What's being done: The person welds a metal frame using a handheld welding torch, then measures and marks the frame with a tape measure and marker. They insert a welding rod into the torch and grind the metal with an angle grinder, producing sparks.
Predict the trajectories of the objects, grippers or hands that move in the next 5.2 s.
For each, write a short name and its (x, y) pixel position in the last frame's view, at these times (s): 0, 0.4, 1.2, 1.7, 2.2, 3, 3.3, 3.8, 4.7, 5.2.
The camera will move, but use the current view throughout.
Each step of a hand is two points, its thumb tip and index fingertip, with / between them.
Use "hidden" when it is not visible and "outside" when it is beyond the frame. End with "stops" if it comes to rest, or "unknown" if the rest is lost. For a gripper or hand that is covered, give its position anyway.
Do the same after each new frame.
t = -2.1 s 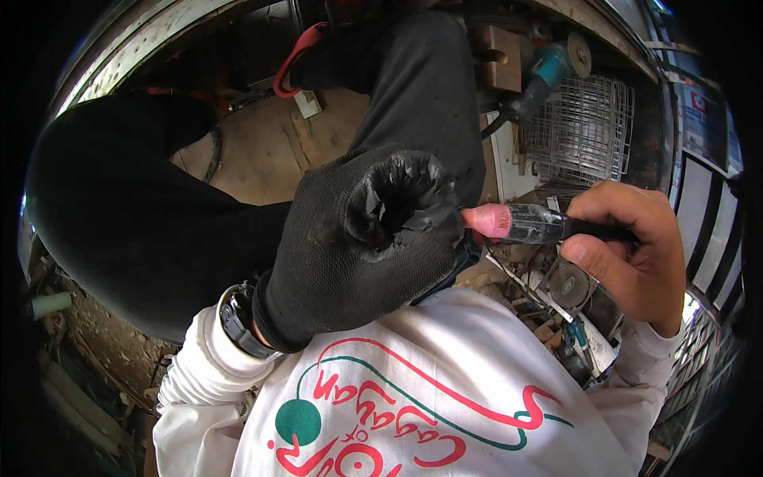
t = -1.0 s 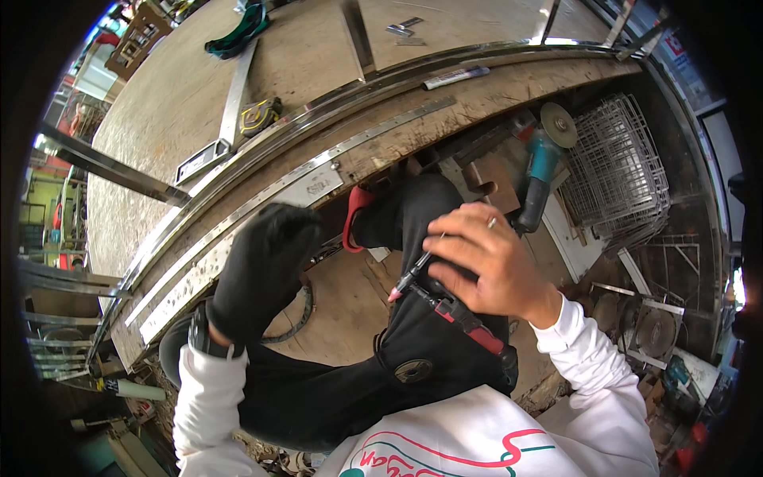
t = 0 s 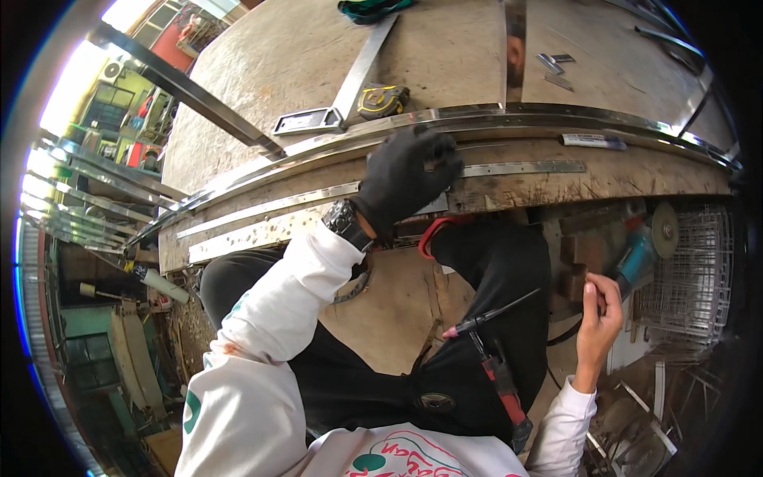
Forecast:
yellow and black tape measure: (383, 100) (381, 99) (435, 218) (413, 221) (468, 240) (419, 209) (415, 205) (394, 210) (390, 208) (409, 211)
white long-nib marker: (589, 141) (589, 141) (589, 141) (589, 141) (589, 141) (589, 141) (589, 141) (584, 138) (596, 169) (590, 179)
translucent blue marker cap: (615, 144) (615, 144) (615, 144) (615, 144) (615, 144) (615, 144) (615, 144) (613, 163) (605, 201) hidden
long steel piano hinge: (346, 190) (346, 190) (346, 190) (446, 190) (459, 200) stops
left hand: (452, 169)/(448, 147) (367, 117)/(398, 80) (413, 224)/(425, 182) (404, 252)/(426, 218) (465, 275)/(487, 204) (412, 222)/(424, 184) (404, 219)/(414, 180) (395, 221)/(408, 182) (390, 219)/(406, 183) (395, 222)/(409, 189)
right hand: (591, 284)/(590, 278) (583, 281)/(582, 276) (523, 167)/(520, 155) (514, 197)/(518, 196) (493, 244)/(497, 232) (585, 181)/(587, 172) (582, 179)/(584, 171) (600, 134)/(608, 131) (579, 184)/(594, 188) (566, 191)/(582, 187)

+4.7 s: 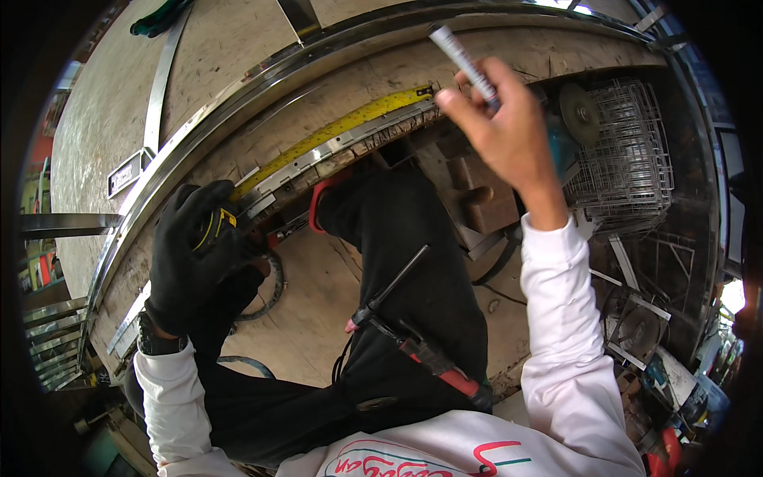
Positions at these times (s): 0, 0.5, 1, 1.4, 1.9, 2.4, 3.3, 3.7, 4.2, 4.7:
yellow and black tape measure: (215, 228) (218, 232) (217, 235) (219, 235) (220, 235) (219, 236) (219, 241) stops
white long-nib marker: (465, 68) (461, 83) (455, 85) (479, 63) (576, 78) (494, 20) (538, 55) (478, 70) (472, 108) (471, 107)
translucent blue marker cap: (491, 104) hidden hidden hidden (589, 37) (484, 13) (481, 41) stops
left hand: (227, 236)/(227, 186) (227, 241)/(230, 193) (224, 243)/(228, 197) (224, 244)/(229, 197) (230, 246)/(229, 198) (237, 249)/(235, 197) (246, 253)/(236, 211) (231, 252)/(228, 199) stops
right hand: (446, 94)/(471, 93) (431, 109)/(454, 97) (434, 103)/(446, 95) (491, 86)/(482, 62) (571, 51)/(558, 46) (496, 24)/(495, 28) (548, 33)/(509, 5) (447, 88)/(432, 79) (428, 122)/(433, 106) (426, 120)/(431, 107)

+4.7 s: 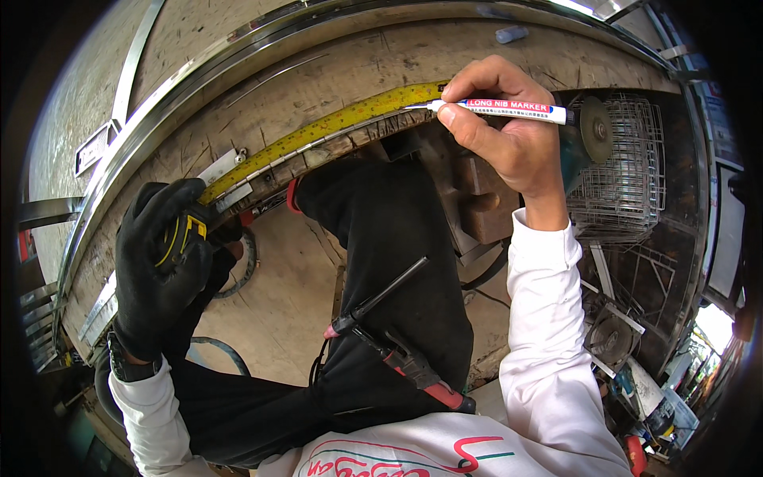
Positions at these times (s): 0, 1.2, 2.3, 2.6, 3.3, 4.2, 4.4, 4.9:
yellow and black tape measure: (182, 237) (180, 236) (169, 20) (169, 36) stops
white long-nib marker: (501, 109) (500, 108) (563, 183) (551, 183) (496, 176) (511, 373) (513, 356) (528, 324)
long steel piano hinge: (260, 173) (260, 173) (260, 173) (260, 173) (260, 173) (278, 338) (312, 320) (296, 291)
steel try square: (123, 91) (123, 91) (123, 91) (123, 91) (134, 77) (133, 164) (150, 246) (439, 323)
left hand: (202, 250)/(197, 187) (195, 254)/(196, 188) (198, 19)/outside (193, 29)/(173, 3) (110, 151)/(118, 111) (66, 131)/(68, 104) (191, 344)/(136, 274) (410, 388)/(403, 346)
right hand: (443, 114)/(450, 99) (442, 117)/(448, 102) (558, 151)/(537, 124) (528, 161)/(534, 131) (471, 166)/(473, 121) (499, 352)/(494, 357) (493, 349)/(499, 340) (513, 310)/(518, 292)

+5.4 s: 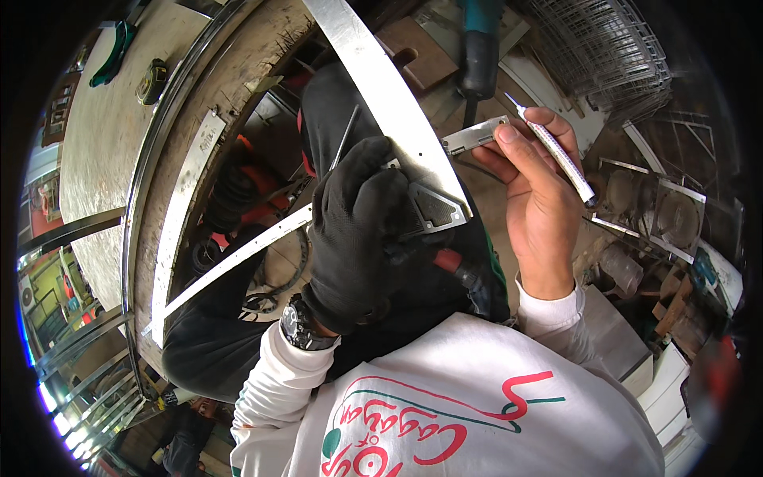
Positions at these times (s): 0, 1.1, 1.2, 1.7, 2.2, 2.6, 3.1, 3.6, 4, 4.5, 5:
white long-nib marker: (557, 155) (556, 160) (558, 160) (559, 162) (552, 171) (537, 235) (495, 235) (514, 256) (496, 238) (540, 214) (529, 187)
long steel piano hinge: (300, 217) (297, 227) (296, 228) (297, 229) (297, 237) (292, 242) (291, 244) (290, 243) (292, 245) (289, 245) (269, 238)
steel try square: (409, 131) (419, 130) (419, 130) (421, 131) (418, 136) (412, 143) (411, 145) (411, 146) (412, 148) (411, 145) (383, 136)
left hand: (433, 230)/(404, 181) (424, 249)/(447, 173) (427, 251)/(448, 172) (429, 252)/(450, 174) (421, 258)/(439, 189) (423, 256)/(444, 190) (418, 258)/(441, 195) (414, 254)/(428, 204) (419, 262)/(441, 197) (412, 262)/(437, 197) (395, 249)/(415, 160)
right hand: (508, 134)/(527, 108) (507, 152)/(533, 114) (510, 154)/(534, 114) (510, 156)/(535, 116) (518, 164)/(530, 129) (515, 235)/(538, 179) (474, 231)/(478, 194) (496, 260)/(497, 221) (482, 238)/(481, 199) (530, 204)/(517, 178) (496, 151)/(477, 145)

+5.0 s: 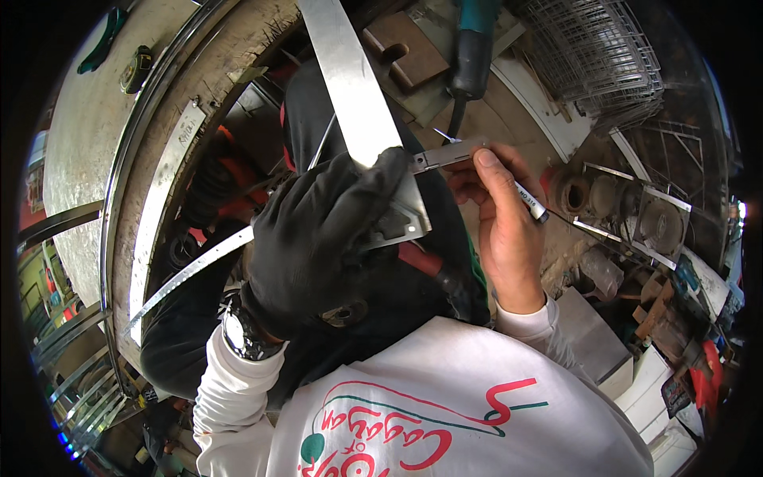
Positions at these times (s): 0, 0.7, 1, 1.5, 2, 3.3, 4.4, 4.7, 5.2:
white long-nib marker: (519, 191) (565, 158) outside outside outside outside outside outside outside
steel try square: (370, 131) (55, 241) hidden (50, 277) (37, 250) (41, 204) outside outside outside
left hand: (377, 250)/(403, 158) (74, 318)/(72, 285) (58, 372)/(54, 335) (87, 369)/(75, 342) (53, 316)/(58, 289) (34, 253)/(46, 226) (168, 19)/(179, 4) (138, 42)/(146, 24) (140, 233)/(138, 222)
right hand: (487, 152)/(467, 145) (557, 124)/(540, 117) outside outside outside outside outside outside outside

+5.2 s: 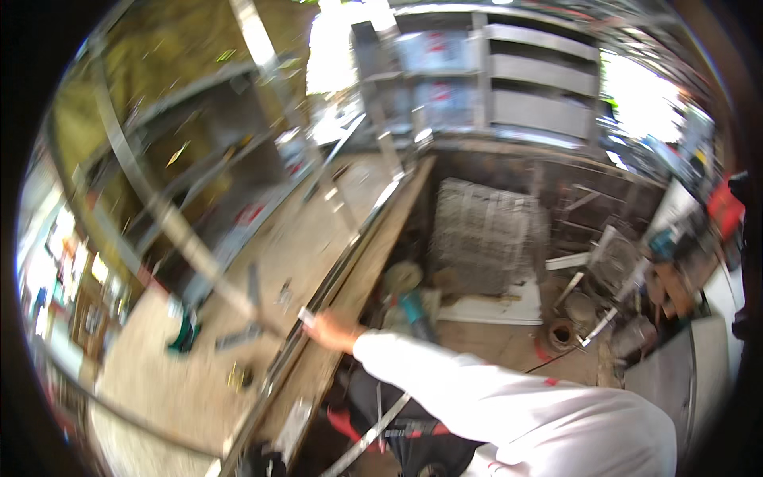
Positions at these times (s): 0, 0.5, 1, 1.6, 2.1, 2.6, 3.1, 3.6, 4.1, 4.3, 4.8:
red and black TIG welding torch: (409, 430) (409, 430) (409, 430) (534, 380) (505, 415) stops
white long-nib marker: (306, 317) (307, 304) (333, 340) stops
translucent blue marker cap: (327, 329) (336, 326) (347, 323) stops
long steel piano hinge: (352, 453) (331, 469) (351, 458) (365, 433) (363, 406) (359, 414) (292, 441) (300, 438) (305, 432) (320, 410) (314, 409)
teal angle grinder: (414, 309) (414, 309) (414, 309) (414, 309) (414, 309) (427, 305) (481, 330) (472, 319) (475, 297) (479, 307) (537, 331)
left hand: (277, 459)/(277, 452) (318, 471)/(313, 460) (350, 466)/(341, 451) (362, 444)/(356, 439) (364, 415)/(359, 417) (358, 429)/(355, 435) (340, 399)/(332, 392) (354, 393)/(346, 388) (342, 406)/(333, 398) (337, 406)/(331, 390) (338, 398)/(333, 388)
right hand: (305, 326)/(320, 328) (305, 312)/(320, 308) (402, 330)/(405, 327) (535, 399)/(542, 401) (463, 335)/(470, 324) (436, 319)/(437, 325) (500, 336)/(496, 338) (501, 331)/(499, 314) (500, 313)/(490, 303) (507, 327)/(496, 307) (548, 350)/(531, 313)

